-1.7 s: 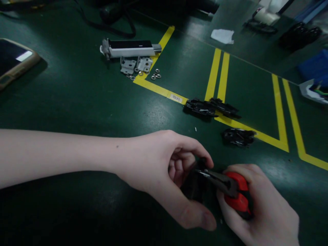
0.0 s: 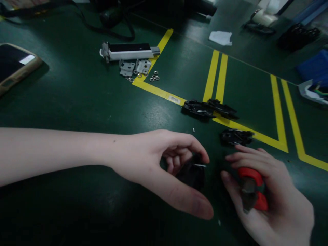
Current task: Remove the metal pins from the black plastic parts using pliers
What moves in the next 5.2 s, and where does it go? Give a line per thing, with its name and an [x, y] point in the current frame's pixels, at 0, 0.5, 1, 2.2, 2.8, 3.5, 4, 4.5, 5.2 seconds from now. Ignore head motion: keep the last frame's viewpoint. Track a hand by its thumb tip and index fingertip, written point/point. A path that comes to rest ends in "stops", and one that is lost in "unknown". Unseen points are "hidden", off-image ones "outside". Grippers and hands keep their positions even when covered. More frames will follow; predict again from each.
red-handled needle-nose pliers: [250, 188] [238, 144] [216, 156] [215, 145] [214, 147] [218, 144] [238, 159] [222, 156] [219, 151]
black plastic part: [192, 174] [190, 164] [190, 163] [185, 145] [178, 153] [177, 148] [195, 184] [195, 169] [191, 164]
long metal pin: [200, 165] [196, 155] [196, 154] [188, 177] stops
left hand: [188, 200]/[210, 165] [191, 197]/[210, 159] [194, 215]/[213, 154] [214, 170]/[224, 143] [199, 183]/[211, 153] [198, 180]/[203, 160] [174, 207]/[213, 157] [178, 203]/[219, 139] [183, 206]/[218, 141]
right hand: [222, 174]/[226, 166] [205, 133]/[213, 137] [205, 143]/[210, 150] [206, 138]/[210, 142] [203, 140]/[212, 143] [206, 130]/[214, 138] [214, 134]/[226, 145] [206, 137]/[216, 145] [207, 134]/[215, 142]

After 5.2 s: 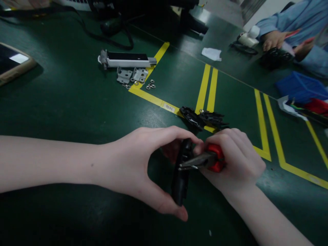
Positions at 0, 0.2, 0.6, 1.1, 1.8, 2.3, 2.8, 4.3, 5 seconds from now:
black plastic part: [182, 172] [182, 175] [183, 171] [183, 168] [183, 170] [182, 168] [183, 167] [183, 162] [184, 169]
left hand: [173, 216]/[207, 151] [173, 219]/[210, 149] [171, 195]/[210, 147] [179, 201]/[205, 140] [173, 205]/[208, 149] [175, 199]/[208, 144] [177, 200]/[207, 141] [179, 197]/[207, 136] [174, 204]/[205, 145]

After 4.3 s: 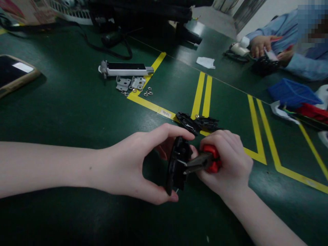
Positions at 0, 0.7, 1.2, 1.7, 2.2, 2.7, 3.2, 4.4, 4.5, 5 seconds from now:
red-handled needle-nose pliers: [206, 160] [204, 164] [206, 164] [206, 163] [205, 163] [210, 159] [202, 163] [201, 166] stops
black plastic part: [178, 166] [179, 173] [174, 183] [177, 172] [177, 178] [179, 172] [177, 176] [178, 178] [178, 178] [181, 180]
left hand: [175, 201]/[199, 141] [170, 209]/[198, 149] [163, 221]/[191, 163] [169, 204]/[199, 152] [168, 217]/[194, 157] [165, 208]/[195, 153] [164, 216]/[197, 157] [169, 212]/[193, 155] [167, 211]/[195, 155] [168, 216]/[200, 156]
right hand: [194, 145]/[200, 152] [194, 145]/[200, 156] [193, 147]/[201, 156] [194, 147]/[201, 157] [194, 148]/[201, 156] [195, 145]/[204, 151] [194, 148]/[199, 155] [193, 152]/[197, 159] stops

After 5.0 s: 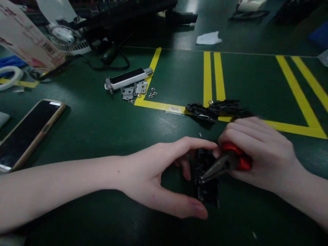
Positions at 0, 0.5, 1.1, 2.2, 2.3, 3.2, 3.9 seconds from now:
red-handled needle-nose pliers: [230, 160] [227, 157] [240, 157] [232, 142] [233, 143] [232, 142] [229, 147]
black plastic part: [207, 178] [203, 172] [213, 187] [186, 144] [187, 144] [189, 142] [188, 146]
left hand: [200, 217]/[223, 148] [209, 202]/[215, 155] [203, 198]/[196, 182] [181, 146]/[185, 144] [181, 147]/[188, 143] [183, 151]/[191, 127] [186, 159]/[184, 142]
right hand: [217, 145]/[226, 152] [215, 145]/[221, 146] [218, 146]/[231, 146] [223, 138]/[229, 138] [223, 139]/[229, 139] [222, 138]/[228, 137] [220, 141]/[225, 139]

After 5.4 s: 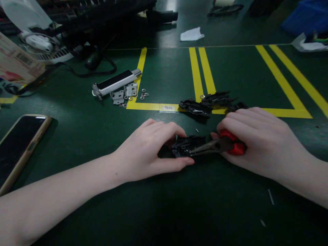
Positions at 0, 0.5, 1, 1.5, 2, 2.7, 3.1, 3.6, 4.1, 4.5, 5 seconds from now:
red-handled needle-nose pliers: [224, 143] [226, 139] [227, 142] [226, 139] [228, 143] [224, 143] [224, 141] [221, 141] [223, 140] [225, 140] [232, 138]
left hand: [190, 160]/[186, 144] [188, 158]/[185, 143] [189, 158]/[188, 141] [188, 157]/[187, 138] [190, 161]/[189, 136] [191, 160]/[197, 133] [192, 156]/[196, 135] [188, 153]/[193, 134] [188, 153]/[193, 135] [193, 159]/[189, 146] [191, 155]/[191, 144]
right hand: [218, 135]/[226, 142] [215, 135]/[222, 133] [216, 135]/[227, 140] [216, 134]/[225, 134] [219, 134]/[227, 140] [220, 135]/[225, 140] [218, 136]/[224, 140] [206, 143]/[212, 131] [211, 139]/[216, 132] [214, 138]/[218, 134] [215, 134]/[220, 128]

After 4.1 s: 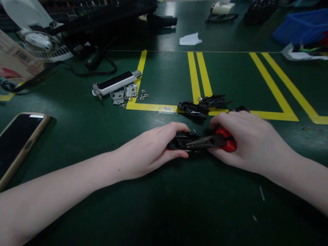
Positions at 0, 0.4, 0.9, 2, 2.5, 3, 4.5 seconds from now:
red-handled needle-nose pliers: [218, 140] [220, 140] [226, 138] [216, 145] stops
black plastic part: [182, 141] [185, 149] [182, 145] [185, 146] [185, 146] [184, 145] [190, 157]
left hand: [186, 152]/[190, 135] [190, 158]/[187, 146] [189, 153]/[189, 143] [185, 158]/[194, 137] [188, 160]/[193, 136] [184, 153]/[193, 136] [193, 186]/[200, 136]
right hand: [208, 139]/[213, 132] [210, 138]/[214, 135] [211, 134]/[216, 129] [208, 143]/[216, 142] [209, 143]/[217, 143] [207, 142]/[215, 142] [208, 140]/[213, 139]

